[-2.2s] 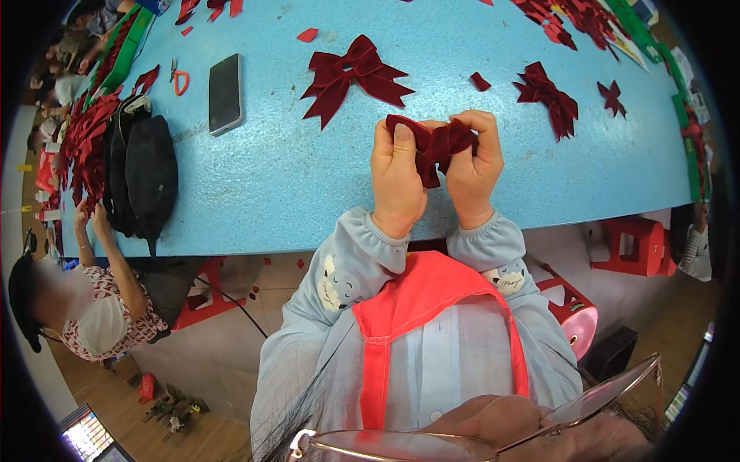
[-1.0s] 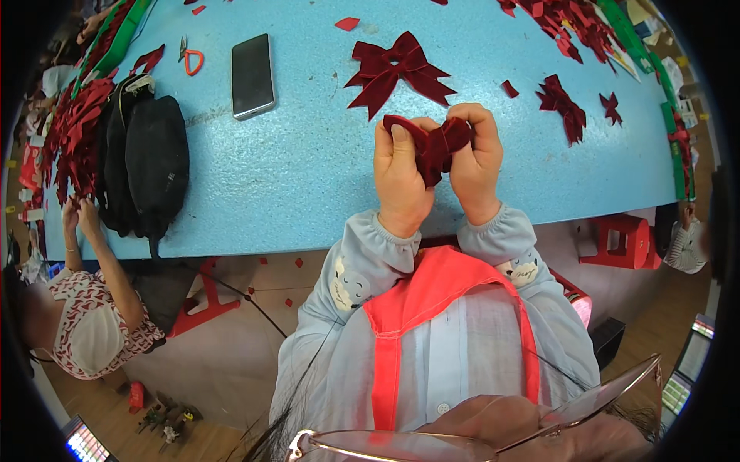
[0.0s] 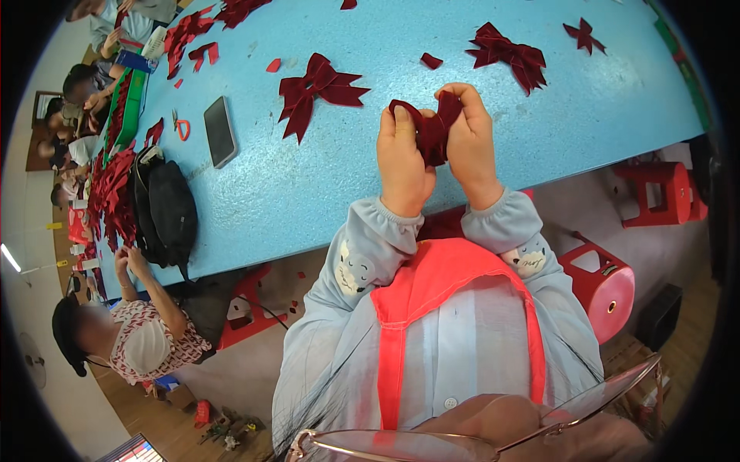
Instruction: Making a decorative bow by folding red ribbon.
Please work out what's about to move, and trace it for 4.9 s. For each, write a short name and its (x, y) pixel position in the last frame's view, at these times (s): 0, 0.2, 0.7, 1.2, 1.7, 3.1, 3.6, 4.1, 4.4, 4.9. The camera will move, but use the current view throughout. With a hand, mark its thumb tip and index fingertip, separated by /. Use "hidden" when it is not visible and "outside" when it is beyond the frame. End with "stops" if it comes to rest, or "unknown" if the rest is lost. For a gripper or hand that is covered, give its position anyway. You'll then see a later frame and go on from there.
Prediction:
dark red velvet ribbon bow: (430, 129) (420, 115) (424, 124) (412, 102) (396, 92) (410, 95) (416, 93) (411, 98) (412, 98) (417, 95)
left hand: (398, 107)/(415, 109) (388, 101)/(406, 105) (400, 107)/(413, 116) (384, 86)/(394, 93) (365, 84)/(376, 91) (381, 85)/(389, 88) (380, 97)/(384, 82) (380, 101)/(379, 94) (378, 105)/(374, 92) (382, 102)/(386, 89)
right hand: (451, 100)/(443, 94) (442, 92)/(432, 88) (449, 104)/(440, 94) (438, 76)/(430, 70) (422, 65)/(415, 57) (427, 70)/(418, 64) stops

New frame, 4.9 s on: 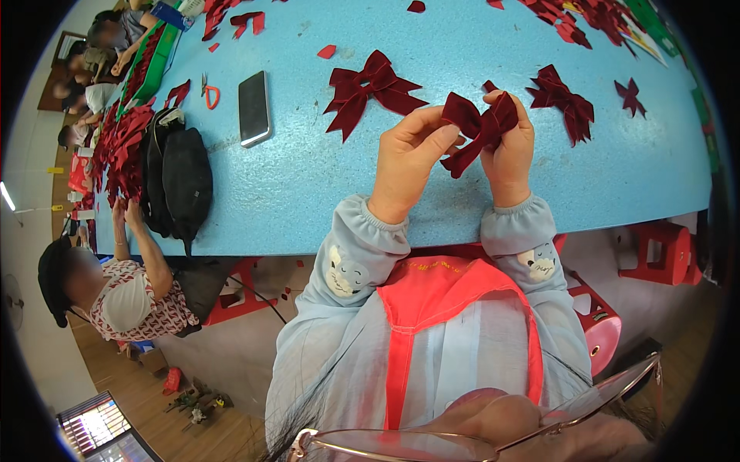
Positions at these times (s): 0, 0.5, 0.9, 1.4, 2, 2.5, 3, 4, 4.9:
dark red velvet ribbon bow: (483, 128) (467, 137) (466, 137) (465, 140) (472, 142) (475, 137) (472, 130) (497, 155) (487, 143)
left hand: (451, 128)/(455, 113) (448, 124)/(452, 116) (451, 130)/(456, 116) (445, 130)/(455, 120) (455, 134)/(457, 123) (453, 121)/(455, 122) (447, 107)/(456, 112) (479, 132)/(491, 137) (469, 124)/(471, 132)
right hand: (503, 104)/(491, 99) (492, 112)/(482, 103) (487, 119)/(479, 110) (483, 131)/(482, 120) (489, 133)/(490, 121) (496, 124)/(494, 119) (496, 114)/(494, 111) (521, 138)/(525, 124) (517, 127)/(513, 120)

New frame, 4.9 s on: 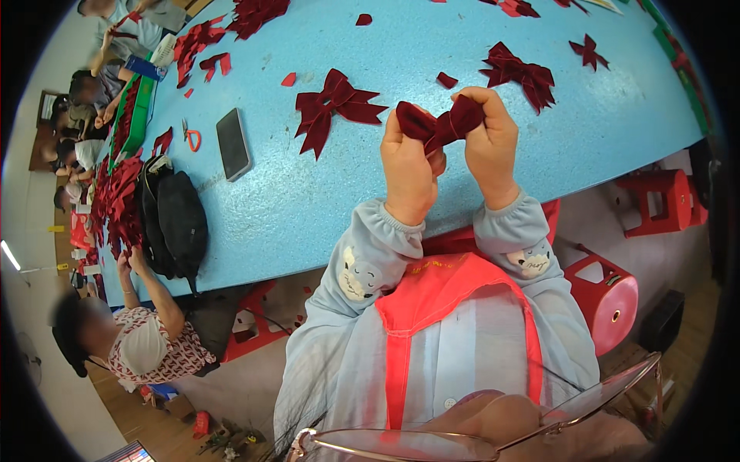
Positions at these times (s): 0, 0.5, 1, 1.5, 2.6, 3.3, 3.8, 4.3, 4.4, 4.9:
dark red velvet ribbon bow: (443, 128) (445, 126) (456, 122) (450, 124) (447, 140) (447, 159) (451, 143) (459, 149) (455, 147) (458, 140)
left hand: (421, 114)/(424, 122) (412, 111)/(420, 116) (425, 121)/(434, 119) (423, 109)/(432, 107) (424, 128)/(433, 130) (426, 129)/(436, 128) (423, 119)/(432, 121) (436, 128)/(451, 128) (437, 129)/(452, 131) (436, 138)/(445, 139)
right hand: (469, 106)/(464, 101) (471, 108)/(465, 101) (486, 107)/(483, 95) (468, 116)/(469, 108) (473, 114)/(471, 107) (468, 120)/(465, 126) (479, 122)/(469, 127) (480, 122)/(469, 121) (478, 118)/(469, 116) (473, 126)/(458, 125)

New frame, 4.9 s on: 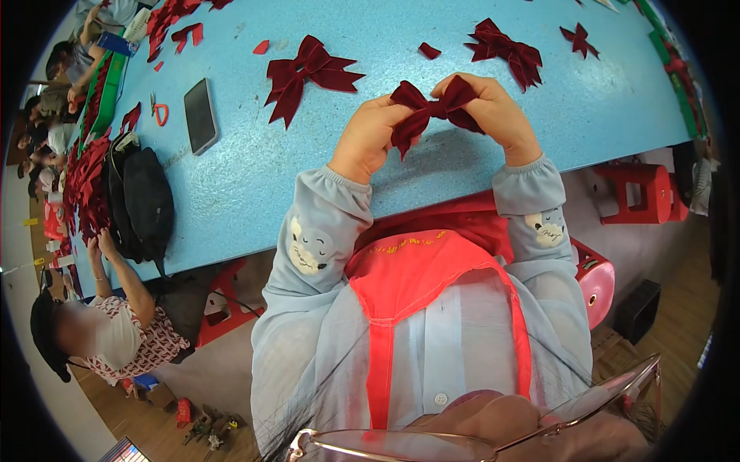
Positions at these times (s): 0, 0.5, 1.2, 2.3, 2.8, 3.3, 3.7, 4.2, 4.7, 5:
dark red velvet ribbon bow: (437, 110) (420, 108) (427, 120) (442, 138) (445, 142) (441, 127) (447, 130) (443, 140) (439, 104) (434, 105)
left hand: (414, 107)/(423, 108) (410, 100)/(420, 99) (406, 108)/(416, 102) (429, 139)/(431, 125) (431, 138)/(429, 127) (420, 119)/(416, 102) (439, 124)/(440, 110) (429, 126)/(430, 121) (421, 106)/(426, 97) (422, 107)/(429, 99)
right hand: (454, 96)/(438, 94) (447, 100)/(437, 90) (454, 115)/(447, 110) (456, 128)/(463, 118) (460, 132)/(462, 125) (465, 119)/(463, 111) (460, 112)/(459, 102) (463, 107)/(460, 98) (455, 81)/(442, 81) (454, 84)/(444, 85)

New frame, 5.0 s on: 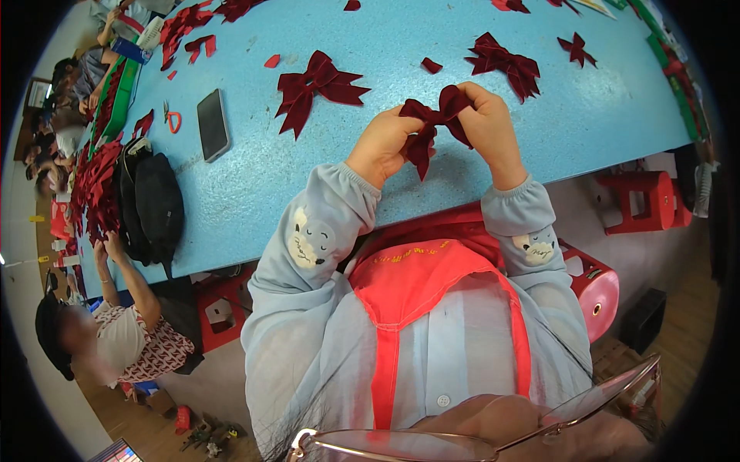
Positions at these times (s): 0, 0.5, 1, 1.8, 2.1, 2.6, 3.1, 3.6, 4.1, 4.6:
dark red velvet ribbon bow: (437, 118) (445, 108) (445, 108) (452, 111) (454, 118) (460, 129) (460, 125) (460, 129) (430, 96) (441, 104)
left hand: (426, 120)/(433, 112) (432, 115)/(435, 106) (436, 116)/(438, 107) (436, 113)/(441, 97) (443, 117)/(449, 94) (451, 129)/(447, 123) (455, 109)/(459, 109) (456, 112)/(457, 116) (424, 94)/(429, 98) (426, 108)/(438, 106)
right hand: (455, 97)/(446, 99) (468, 95)/(455, 86) (460, 93)/(451, 93) (474, 90)/(465, 87) (471, 92)/(463, 87) (479, 95)/(466, 97) (475, 100)/(476, 109) (476, 97)/(474, 99) (454, 81)/(443, 89) (466, 92)/(450, 92)

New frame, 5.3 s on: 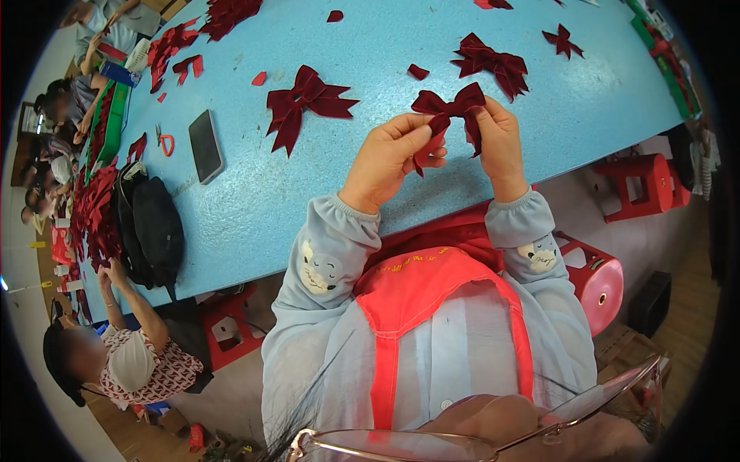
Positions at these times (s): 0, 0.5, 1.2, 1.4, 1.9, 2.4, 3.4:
dark red velvet ribbon bow: (449, 110) (456, 101) (439, 117) (439, 123) (437, 135) (430, 143) (419, 149)
left hand: (430, 133)/(441, 123) (432, 157)/(433, 132) (443, 124)/(445, 117) (447, 125)/(447, 117) (447, 136)/(438, 126) (441, 152)/(434, 145) (419, 154)/(417, 139)
right hand: (475, 101)/(460, 105) (484, 96)/(466, 94) (459, 121)/(451, 100) (465, 120)/(455, 101) (465, 128)/(457, 107) (456, 137)/(448, 126) (435, 141)/(432, 144)

